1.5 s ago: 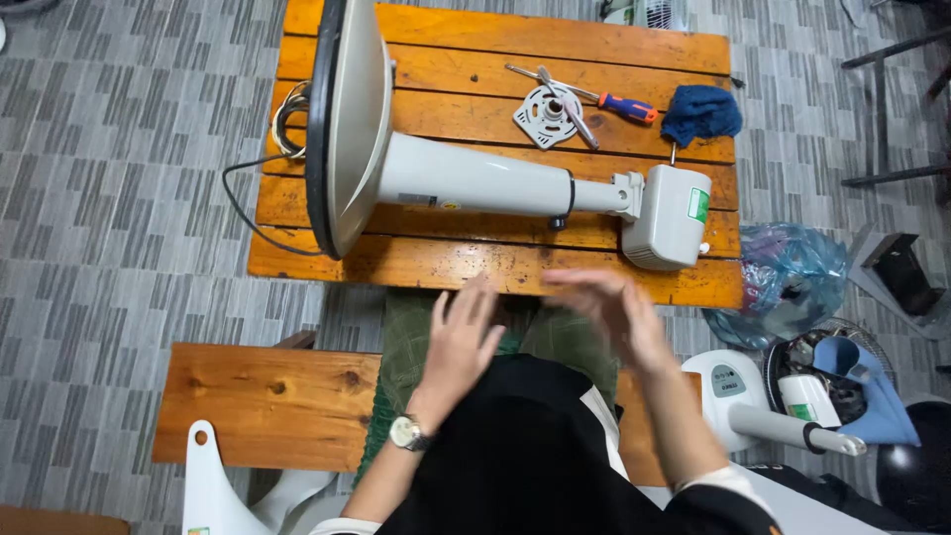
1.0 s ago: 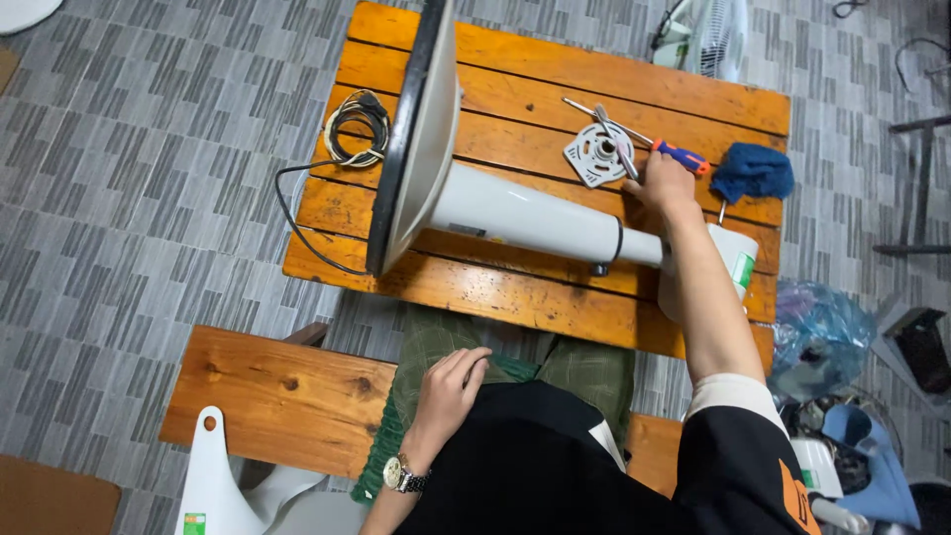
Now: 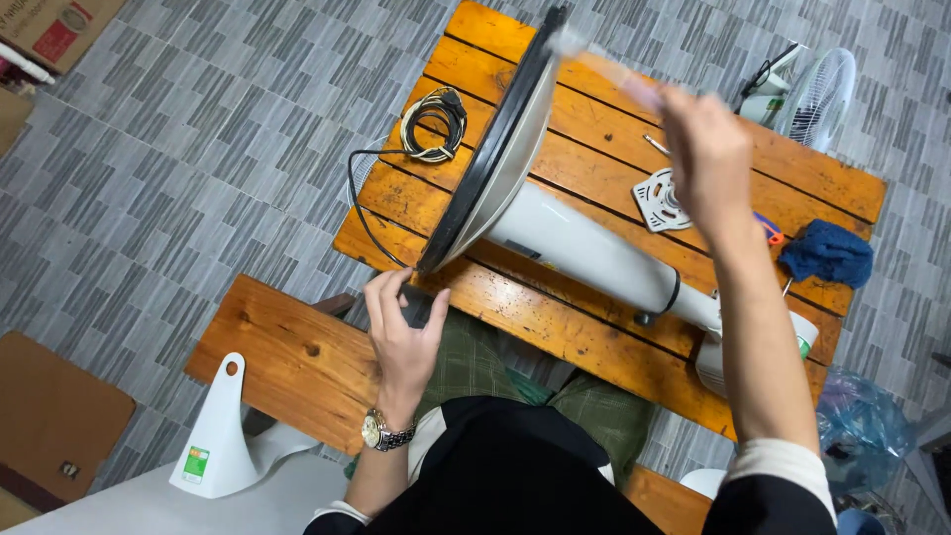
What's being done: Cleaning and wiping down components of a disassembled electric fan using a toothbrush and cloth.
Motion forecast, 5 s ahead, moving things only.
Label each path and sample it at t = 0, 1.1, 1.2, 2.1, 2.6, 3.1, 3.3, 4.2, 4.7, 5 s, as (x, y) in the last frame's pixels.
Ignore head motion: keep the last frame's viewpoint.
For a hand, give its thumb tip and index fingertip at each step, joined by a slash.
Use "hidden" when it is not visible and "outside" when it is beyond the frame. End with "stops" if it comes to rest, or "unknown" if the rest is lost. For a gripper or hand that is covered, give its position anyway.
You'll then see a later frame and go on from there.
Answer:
pink and grey toothbrush: (632, 86) outside (632, 44) (673, 15) (728, 119) (763, 182) (779, 202) (546, 374) (391, 378) (387, 354)
left hand: (445, 293)/(410, 268) (426, 301)/(397, 276) (422, 303)/(394, 282) (429, 318)/(414, 298) (456, 321)/(456, 300) (706, 178)/(694, 110) (737, 172)/(714, 206) unknown
right hand: (666, 118)/(660, 91) outside (683, 45)/(667, 18) (707, 45)/(678, 49) (761, 152)/(726, 154) (795, 229)/(763, 213) (812, 248)/(776, 237) (589, 387)/(570, 386) (435, 398)/(426, 393) (422, 375)/(415, 370)

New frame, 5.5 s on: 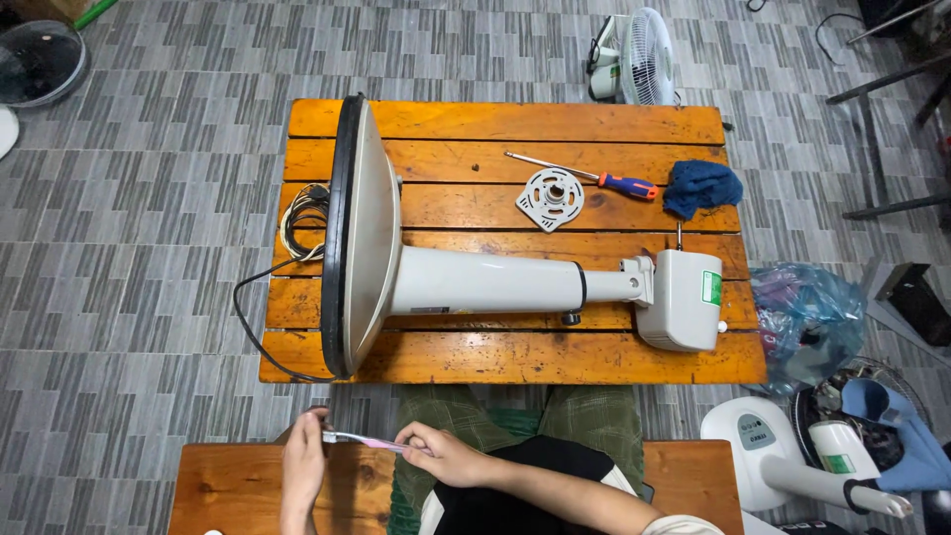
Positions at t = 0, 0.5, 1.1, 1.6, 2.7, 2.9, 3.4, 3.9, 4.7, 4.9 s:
pink and grey toothbrush: (376, 443) (379, 434) (381, 425) (406, 441) (408, 312) (403, 372) (423, 326) (400, 373) (424, 360) (396, 376)
left hand: (312, 419)/(327, 414) (324, 418)/(337, 421) (299, 416)/(303, 424) (277, 408)/(251, 396) (290, 400)/(286, 387) (283, 404)/(279, 392) (281, 409)/(282, 386) (288, 405)/(229, 409) (277, 417)/(248, 410) (276, 421)/(249, 412)
right hand: (408, 452)/(401, 446) (410, 443)/(403, 438) (411, 438)/(403, 430) (446, 445)/(429, 442) (444, 340)/(419, 323) (448, 383)/(419, 372) (460, 356)/(440, 337) (440, 385)/(414, 376) (446, 381)/(426, 370) (435, 387)/(404, 379)

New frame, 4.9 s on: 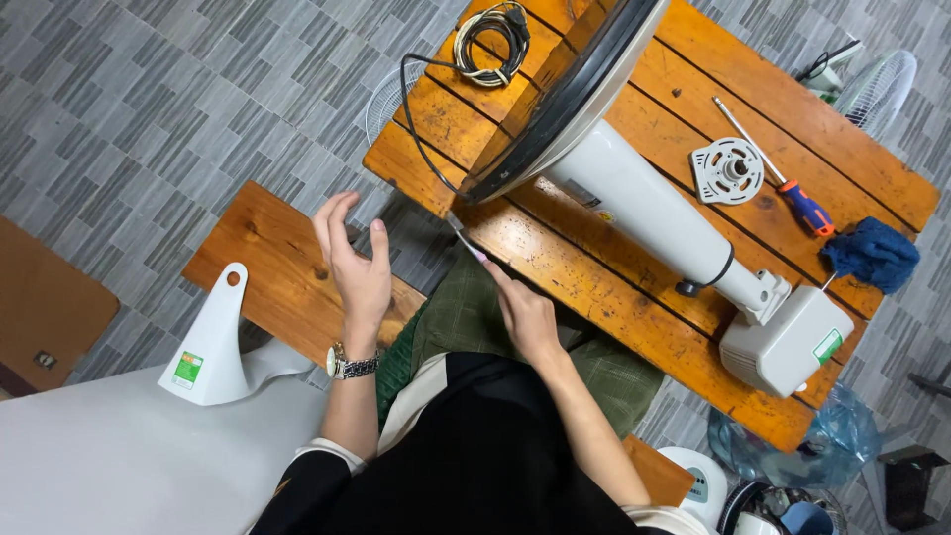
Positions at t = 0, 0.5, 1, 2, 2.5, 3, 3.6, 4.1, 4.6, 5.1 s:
pink and grey toothbrush: (478, 254) (483, 250) (491, 259) (519, 239) (506, 272) (655, 209) (521, 267) (520, 256) (496, 249) (489, 249)
left hand: (377, 218)/(359, 194) (373, 220)/(355, 199) (375, 223)/(356, 202) (380, 227)/(368, 206) (381, 226)/(371, 207) (383, 229)/(374, 210) (385, 230)/(376, 212) (389, 231)/(380, 213) (395, 233)/(387, 212) (467, 281)/(470, 274)
right hand: (503, 286)/(486, 260) (518, 284)/(498, 264) (520, 292)/(505, 270) (551, 279)/(540, 252) (562, 300)/(541, 275) (643, 259)/(639, 219) (555, 296)/(539, 270) (543, 284)/(525, 261) (517, 276)/(504, 253) (502, 282)/(505, 254)

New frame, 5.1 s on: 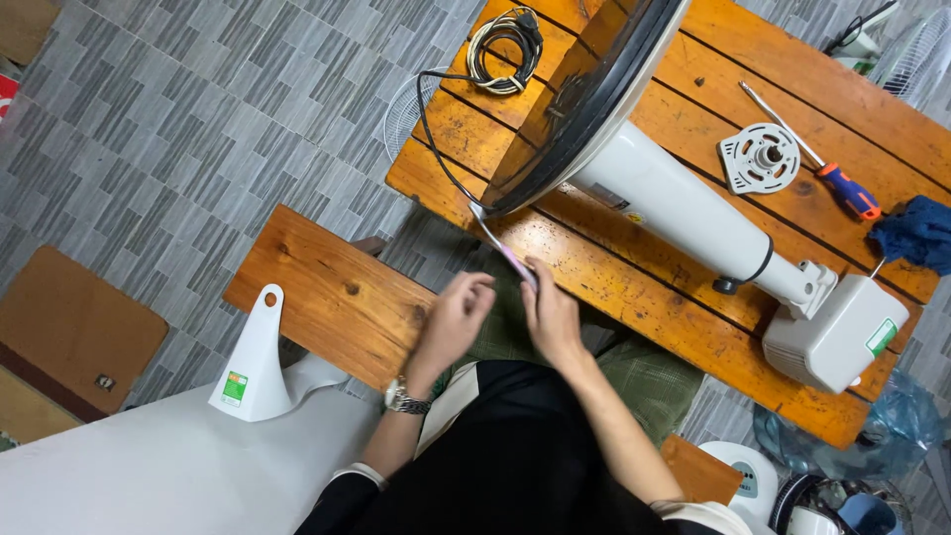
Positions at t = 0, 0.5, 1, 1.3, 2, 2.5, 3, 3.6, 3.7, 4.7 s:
pink and grey toothbrush: (507, 254) (440, 279) (457, 244) (455, 237) (461, 212) (406, 239) (442, 226) (437, 220) (425, 232) (393, 277)
left hand: (487, 289)/(490, 282) (461, 295)/(460, 293) (469, 274)/(462, 254) (475, 260)/(463, 232) (469, 232)/(462, 217) (417, 269)/(409, 245) (451, 253)/(438, 225) (434, 236)/(438, 217) (417, 252)/(424, 232) (369, 313)/(384, 274)
right hand: (522, 286)/(523, 257) (477, 347)/(477, 313) (490, 355)/(490, 332) (490, 354)/(491, 332) (490, 362)/(488, 338) (487, 356)/(486, 334) stops

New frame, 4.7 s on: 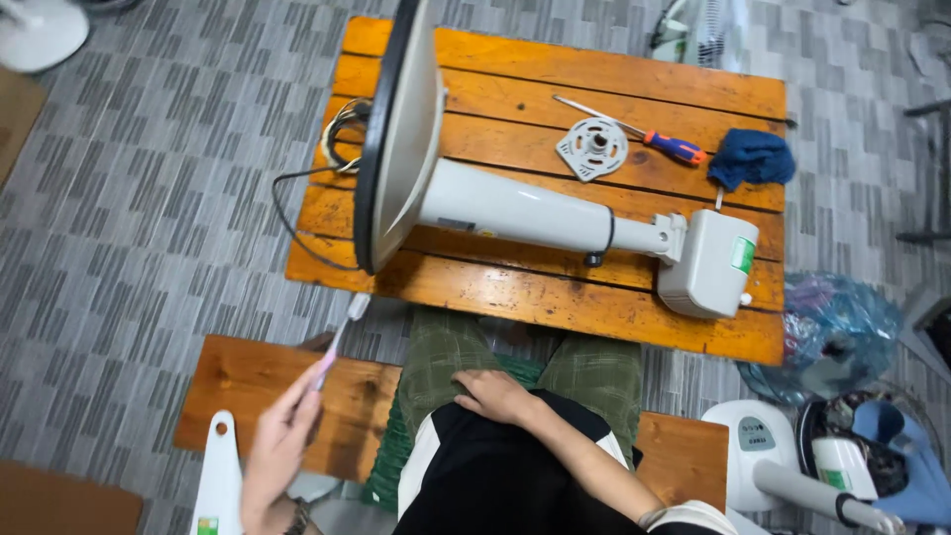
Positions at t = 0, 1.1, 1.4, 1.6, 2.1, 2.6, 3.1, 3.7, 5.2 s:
pink and grey toothbrush: (328, 358) (342, 107) (324, 159) (294, 141) (335, 157) (338, 145) (329, 143) (370, 16) (350, 17)
left hand: (315, 398)/(321, 359) (326, 146)/(332, 100) (309, 202)/(314, 158) (290, 191)/(289, 140) (322, 198)/(326, 152) (329, 189)/(329, 136) (312, 185)/(317, 131) (355, 28)/(362, 16) (325, 25)/(338, 5)
right hand: (460, 398)/(457, 376) (584, 220)/(573, 218) (580, 183)/(571, 183) (574, 186)/(571, 181) stops

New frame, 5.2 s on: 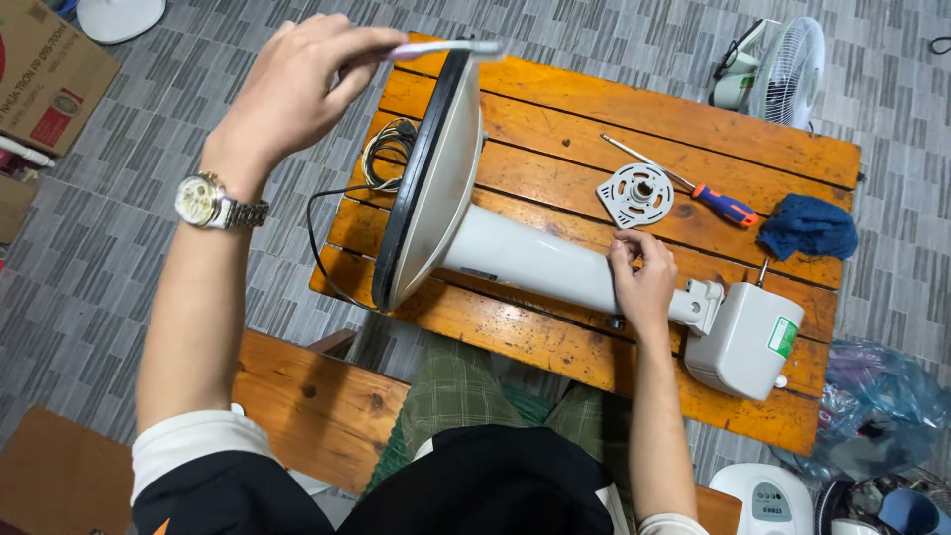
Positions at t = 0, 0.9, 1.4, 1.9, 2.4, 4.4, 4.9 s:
pink and grey toothbrush: (406, 51) (388, 129) (328, 142) (391, 91) (431, 64) (425, 367) (500, 370)
left hand: (377, 58)/(395, 37) (380, 122)/(390, 130) (312, 160)/(315, 147) (345, 111)/(371, 70) (408, 64)/(424, 53) (416, 383)/(423, 358) (486, 386)/(493, 363)

